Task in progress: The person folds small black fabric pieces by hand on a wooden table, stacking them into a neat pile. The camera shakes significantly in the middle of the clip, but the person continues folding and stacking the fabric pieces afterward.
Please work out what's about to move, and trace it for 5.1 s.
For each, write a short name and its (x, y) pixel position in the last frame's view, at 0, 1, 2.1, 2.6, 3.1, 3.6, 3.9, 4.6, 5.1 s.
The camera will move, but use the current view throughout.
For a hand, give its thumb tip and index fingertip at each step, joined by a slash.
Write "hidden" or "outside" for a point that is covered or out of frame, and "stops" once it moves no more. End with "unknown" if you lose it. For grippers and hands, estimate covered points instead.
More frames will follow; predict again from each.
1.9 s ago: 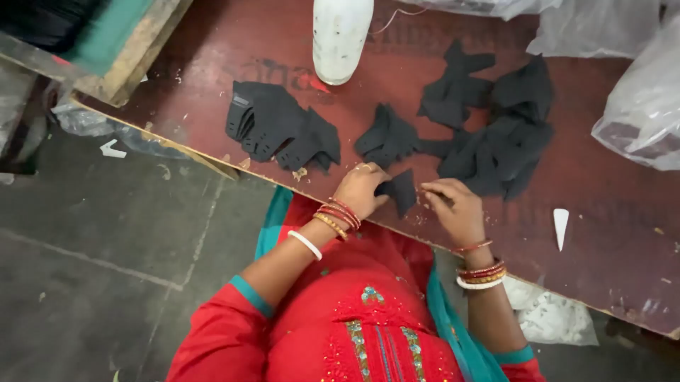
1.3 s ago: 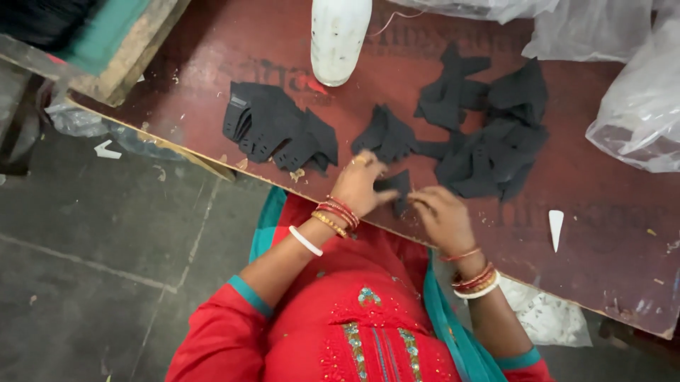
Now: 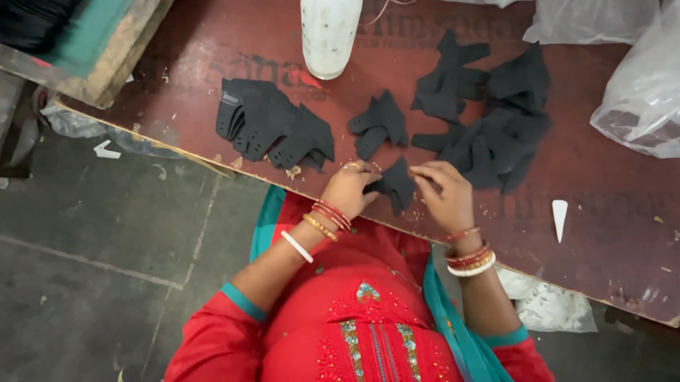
black fabric piece: (395, 184) (299, 135) hidden hidden hidden hidden hidden hidden hidden
black fabric piece: (385, 117) (385, 117) (401, 171) (392, 172) (398, 173) (391, 173) (393, 168) (386, 168) (313, 139)
small reddish-brown tool: (427, 180) (451, 204) hidden (416, 178) hidden hidden hidden hidden (439, 198)
left hand: (376, 195)/(378, 177) (300, 157)/(274, 121) (384, 193)/(387, 171) (384, 191)/(374, 164) (390, 192)/(384, 173) (389, 193)/(381, 169) (383, 188)/(378, 171) (384, 187)/(373, 174) (348, 152)/(319, 119)
right hand: (418, 177)/(415, 168) (446, 199)/(445, 190) (413, 203)/(409, 193) (415, 176)/(411, 168) (418, 192)/(415, 182) (401, 172)/(396, 162) (408, 188)/(402, 179) (395, 180)/(390, 171) (431, 193)/(432, 184)

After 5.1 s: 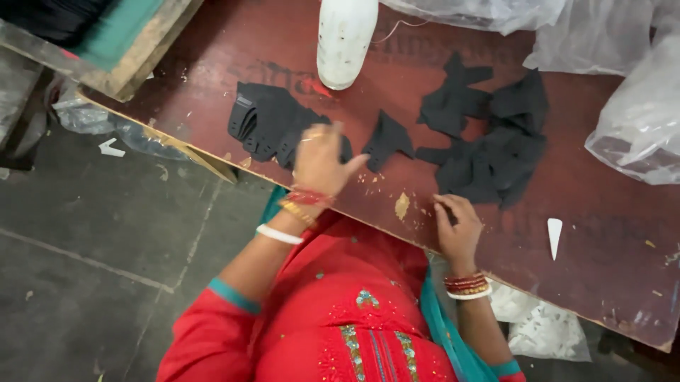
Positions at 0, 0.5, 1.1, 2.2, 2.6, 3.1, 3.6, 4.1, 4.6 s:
black fabric piece: (387, 138) (400, 173) (392, 174) hidden hidden hidden hidden hidden hidden
black fabric piece: hidden hidden hidden hidden hidden (427, 194) (418, 194) (436, 205) (436, 205)
small reddish-brown tool: (446, 210) (446, 208) (445, 205) (500, 233) (514, 227) (459, 210) (468, 207) (477, 205) (427, 178)
left hand: (363, 159)/(338, 125) (383, 199)/(390, 175) (349, 181)/(336, 145) (354, 164)/(332, 130) (476, 179)/(500, 175) (405, 198)/(408, 177) (401, 196)/(404, 177) (381, 179)/(374, 146) (397, 183)/(397, 162)
right hand: (439, 204)/(440, 196) (409, 201)/(406, 192) (440, 203)/(438, 194) (493, 225)/(498, 218) (509, 219)/(515, 213) (451, 205)/(451, 196) (423, 196)/(419, 185) (472, 203)/(472, 191) (422, 178)/(420, 170)

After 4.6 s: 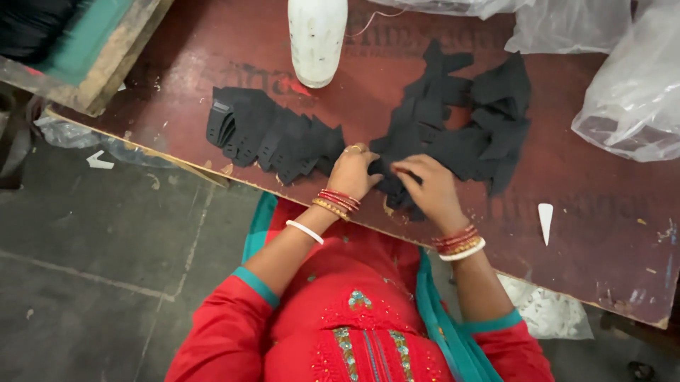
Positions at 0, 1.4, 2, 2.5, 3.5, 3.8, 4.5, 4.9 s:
small reddish-brown tool: (405, 173) (432, 180) hidden hidden (394, 140) (471, 179) (483, 209) (485, 210)
left hand: (378, 179)/(376, 159) (387, 174)/(380, 166) (381, 177)/(381, 161) (381, 176)/(380, 162) (380, 173)/(379, 160) (383, 180)/(381, 166) (392, 158)/(393, 145) (313, 152)/(305, 136)
right hand: (400, 174)/(397, 166) (425, 178)/(423, 169) (401, 187)/(398, 179) (403, 140)/(400, 134) (404, 145)/(399, 138) (463, 174)/(464, 166) (479, 204)/(481, 197) (479, 203)/(482, 196)

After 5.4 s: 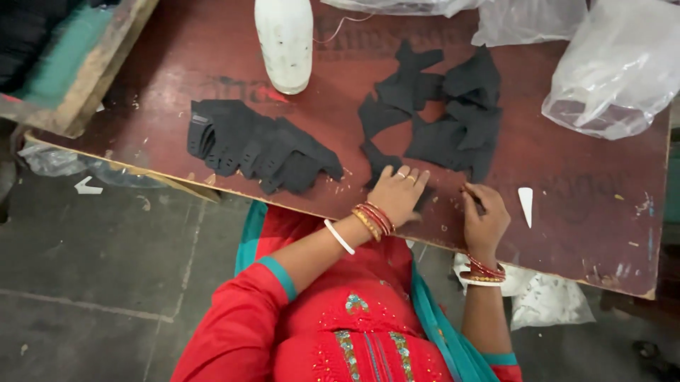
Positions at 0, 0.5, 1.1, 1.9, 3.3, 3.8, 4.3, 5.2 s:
black fabric piece: (414, 196) (399, 192) (401, 191) (391, 190) (394, 191) (393, 192) (403, 188) (380, 178)
small reddish-brown tool: (473, 198) (422, 200) (424, 211) hidden (429, 202) (415, 193) (412, 207) (441, 196)
left hand: (416, 218)/(426, 168) (385, 201)/(387, 182) (386, 202)/(383, 183) (378, 195)/(380, 182) (338, 168)/(336, 157) (382, 194)/(389, 170) (387, 195)/(391, 179) (357, 164)/(363, 155)
right hand: (467, 193)/(470, 186) (419, 202)/(416, 192) (420, 210)/(418, 202) (400, 183)/(399, 175) (422, 203)/(426, 194) (409, 196)/(411, 185) (410, 209)/(408, 200) (382, 183)/(380, 175)

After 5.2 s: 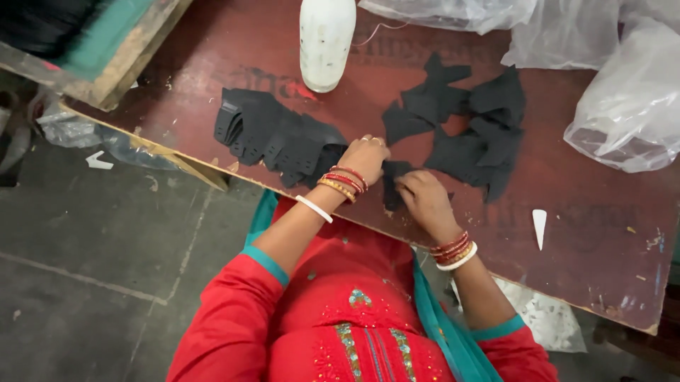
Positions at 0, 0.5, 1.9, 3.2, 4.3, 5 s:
black fabric piece: (399, 185) (428, 203) (425, 212) (421, 222) (431, 221) (389, 172)
small reddish-brown tool: (459, 207) (476, 202) (472, 185) hidden (485, 229) (485, 219)
left hand: (377, 169)/(383, 160) (415, 190)/(408, 174) (400, 198)/(400, 170) (375, 166)/(371, 162) (409, 227)/(418, 204) (373, 182)/(370, 166)
right hand: (401, 190)/(400, 182) (469, 201)/(472, 193) (466, 184)/(465, 174) (426, 192)/(423, 183) (481, 224)/(486, 216) (478, 214)/(483, 205)

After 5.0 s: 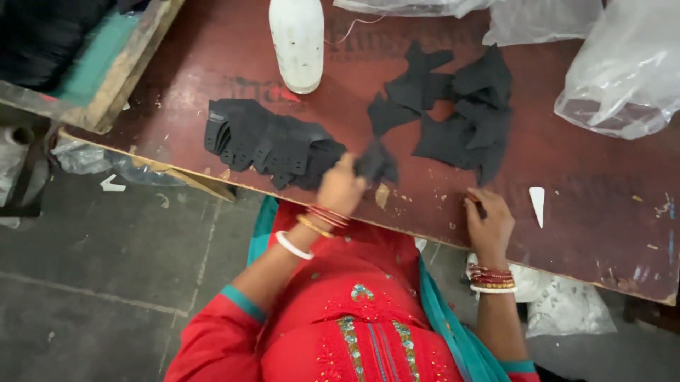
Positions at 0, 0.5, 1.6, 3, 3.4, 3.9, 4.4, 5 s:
black fabric piece: (375, 164) (350, 194) hidden hidden hidden hidden hidden hidden
stack of black fabric pieces: (280, 143) (280, 143) (291, 155) (343, 187) (351, 187) (361, 179) (366, 179) (371, 172)
small reddish-brown tool: (476, 204) (461, 203) stops
left hand: (361, 176)/(356, 161) (340, 206)/(327, 192) (317, 182)/(267, 155) (342, 200)/(330, 158) (345, 201)/(340, 168) (364, 198)/(355, 154) (363, 193)/(359, 166) (368, 192)/(362, 163)
right hand: (469, 198)/(473, 189) (374, 164)/(373, 165) (323, 163)/(309, 124) (361, 196)/(348, 145) (367, 200)/(377, 139) (361, 191)/(369, 148) (370, 200)/(371, 159) (370, 193)/(371, 180)

